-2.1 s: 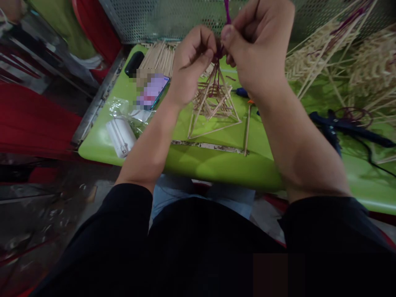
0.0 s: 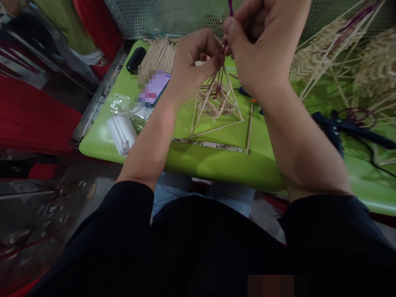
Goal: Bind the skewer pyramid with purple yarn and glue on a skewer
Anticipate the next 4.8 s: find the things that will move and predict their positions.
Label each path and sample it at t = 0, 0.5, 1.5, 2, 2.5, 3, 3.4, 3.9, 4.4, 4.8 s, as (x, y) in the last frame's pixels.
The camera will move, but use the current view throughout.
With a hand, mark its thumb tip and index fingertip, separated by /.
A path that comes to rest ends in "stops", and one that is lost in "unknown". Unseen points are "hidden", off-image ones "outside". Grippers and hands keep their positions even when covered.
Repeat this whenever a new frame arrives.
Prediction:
purple yarn: (225, 45) (226, 45) (225, 47) (223, 46) (227, 65) (225, 62) (227, 61) (229, 50) (230, 54) (213, 44)
left hand: (224, 51)/(215, 63) (221, 55)/(219, 62) (220, 69)/(218, 62) (224, 71)/(219, 65) (223, 59)/(220, 60) (213, 67)/(215, 59) (213, 64)/(217, 59) (220, 43)/(215, 52) (227, 46)/(215, 56) (234, 43)/(217, 49)
right hand: (224, 30)/(242, 33) (234, 29)/(244, 10) (224, 35)/(244, 26) (207, 31)/(240, 31) outside (232, 81)/(243, 83) (232, 81)/(238, 88) (233, 77)/(244, 87) (238, 81)/(240, 88) (241, 86)/(238, 91)

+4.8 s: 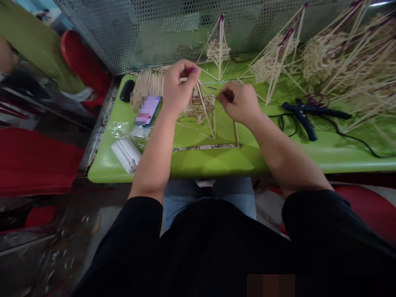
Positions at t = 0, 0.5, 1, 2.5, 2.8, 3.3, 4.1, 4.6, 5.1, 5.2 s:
wooden skewer pyramid: (199, 106) (197, 108) (198, 103) (199, 104) (198, 104) (202, 96) (201, 100) stops
purple yarn: (191, 71) (190, 77) (193, 73) (190, 77) (191, 79) (197, 74) stops
left hand: (206, 68)/(195, 73) (188, 57)/(184, 74) (190, 61)/(183, 68) (198, 76)/(194, 74) (200, 72)/(193, 85) (200, 75)/(198, 82) (199, 68)/(199, 77) (194, 80)/(201, 76) (194, 83)/(196, 81) (193, 80)/(191, 78)
right hand: (220, 96)/(219, 99) (233, 87)/(233, 94) unknown

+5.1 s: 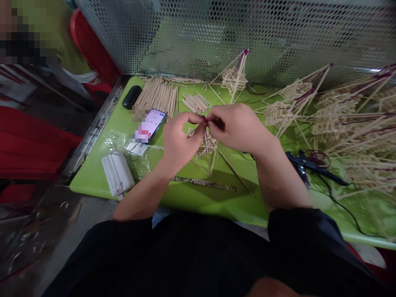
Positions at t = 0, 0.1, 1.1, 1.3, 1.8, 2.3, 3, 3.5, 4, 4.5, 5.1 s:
long wooden skewer: (235, 172) (235, 172) (235, 172) (235, 172) (235, 172) (236, 174) (241, 148) (236, 131) (263, 149) (255, 150) (248, 155)
left hand: (202, 124)/(204, 124) (201, 122)/(200, 121) (201, 119)/(202, 116) (201, 122)/(204, 117) (199, 122)/(205, 118) (200, 120)/(207, 117) (205, 118)/(206, 113) (203, 117)/(200, 112) stops
right hand: (213, 126)/(213, 128) (213, 127)/(215, 128) (211, 124)/(209, 130) (210, 124)/(208, 130) (212, 123)/(208, 128) (229, 162)/(238, 166) (235, 152)/(244, 161) (227, 122)/(233, 127) (239, 146)/(242, 144) (230, 145)/(232, 145) (228, 151)/(230, 153)

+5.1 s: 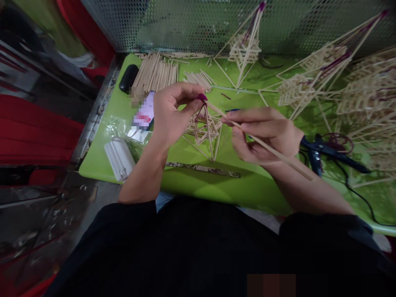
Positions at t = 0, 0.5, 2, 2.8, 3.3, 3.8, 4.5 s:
long wooden skewer: (255, 138) (251, 141) (298, 131) (236, 102) (207, 135) (277, 116) (241, 136)
left hand: (202, 97)/(203, 91) (204, 98)/(204, 92) (211, 105)/(206, 99) (212, 101)/(205, 103) (215, 102)/(208, 108) (210, 98)/(207, 102) (211, 101)/(208, 101)
right hand: (231, 135)/(234, 137) (197, 139)/(200, 121) (247, 125)/(241, 123) (212, 105)/(205, 101) (210, 127)/(200, 98) (271, 111)/(226, 105) (226, 123)/(216, 123)

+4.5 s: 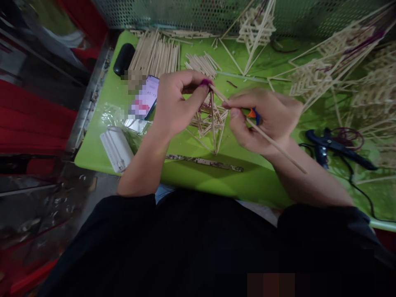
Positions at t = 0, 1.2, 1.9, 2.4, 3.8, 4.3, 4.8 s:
purple yarn: (207, 83) (209, 76) (214, 70) (216, 67) stops
long wooden skewer: (255, 126) (260, 116) (280, 92) (283, 85) (278, 83) (291, 82) (276, 91)
left hand: (218, 86)/(214, 87) (212, 81)/(208, 75) (218, 88)/(215, 67) (220, 88)/(212, 63) (222, 83)/(216, 86) (206, 88)/(202, 77) (211, 85)/(206, 68)
right hand: (235, 112)/(224, 111) (234, 110)/(227, 97) (254, 89)/(244, 70) (263, 77)/(247, 69) (264, 83)/(251, 73) (286, 59)/(279, 71) (257, 74)/(250, 85)

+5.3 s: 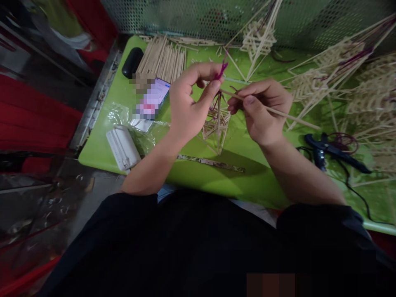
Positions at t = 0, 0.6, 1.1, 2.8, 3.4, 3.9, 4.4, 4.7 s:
purple yarn: (222, 73) (209, 87) (207, 83) (218, 87) (223, 88) (224, 89) (221, 87) (225, 86)
long wooden skewer: (267, 108) (254, 116) (242, 101) (288, 121) (293, 114) (296, 108) (293, 109) (312, 86)
left hand: (218, 72)/(208, 71) (220, 87)/(212, 81) (219, 83)/(209, 77) (225, 87)/(218, 85) (235, 102)/(223, 74) (226, 91)/(220, 74) (221, 86)/(217, 75) (223, 86)/(221, 73)
right hand: (246, 93)/(241, 95) (243, 100)/(242, 102) (252, 86)/(238, 97) (240, 105)/(240, 101) unknown

